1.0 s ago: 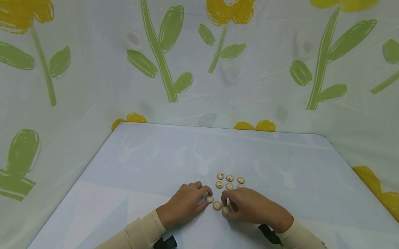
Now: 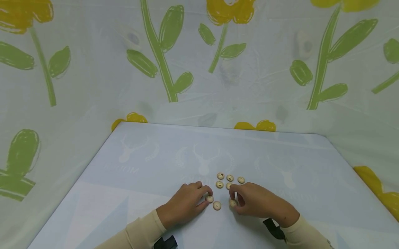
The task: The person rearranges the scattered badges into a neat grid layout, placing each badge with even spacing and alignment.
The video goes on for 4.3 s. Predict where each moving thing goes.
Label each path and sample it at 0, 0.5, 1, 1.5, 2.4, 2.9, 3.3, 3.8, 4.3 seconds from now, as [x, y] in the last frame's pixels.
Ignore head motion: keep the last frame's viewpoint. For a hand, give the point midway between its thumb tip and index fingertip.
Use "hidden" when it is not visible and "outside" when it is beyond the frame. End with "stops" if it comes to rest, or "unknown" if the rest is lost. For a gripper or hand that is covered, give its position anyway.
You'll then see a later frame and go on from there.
round wooden badge: [233, 203] [236, 200] [240, 197] [241, 197] [242, 197] [242, 197] hidden hidden hidden
right hand: [231, 206] [236, 203] [239, 199] [240, 200] unknown

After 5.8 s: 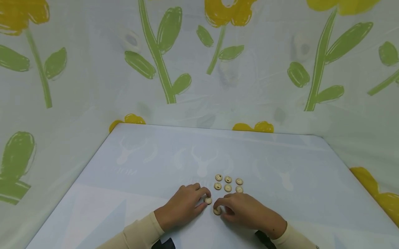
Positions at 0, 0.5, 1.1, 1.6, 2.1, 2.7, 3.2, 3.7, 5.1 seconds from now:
round wooden badge: [217, 210] [217, 212] [218, 213] [220, 213] [220, 211] [222, 206] [225, 201] [226, 199] [227, 198]
right hand: [216, 215] [216, 216] [217, 216] [218, 216] [219, 214] [220, 209] [223, 204] stops

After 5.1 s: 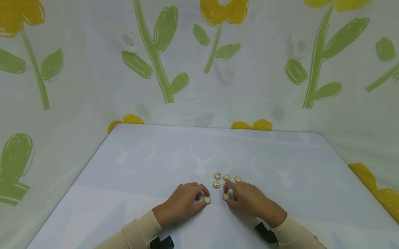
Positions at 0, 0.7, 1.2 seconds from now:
round wooden badge: [207, 200] [213, 196] [216, 194]
left hand: [207, 201] [213, 196] [215, 195]

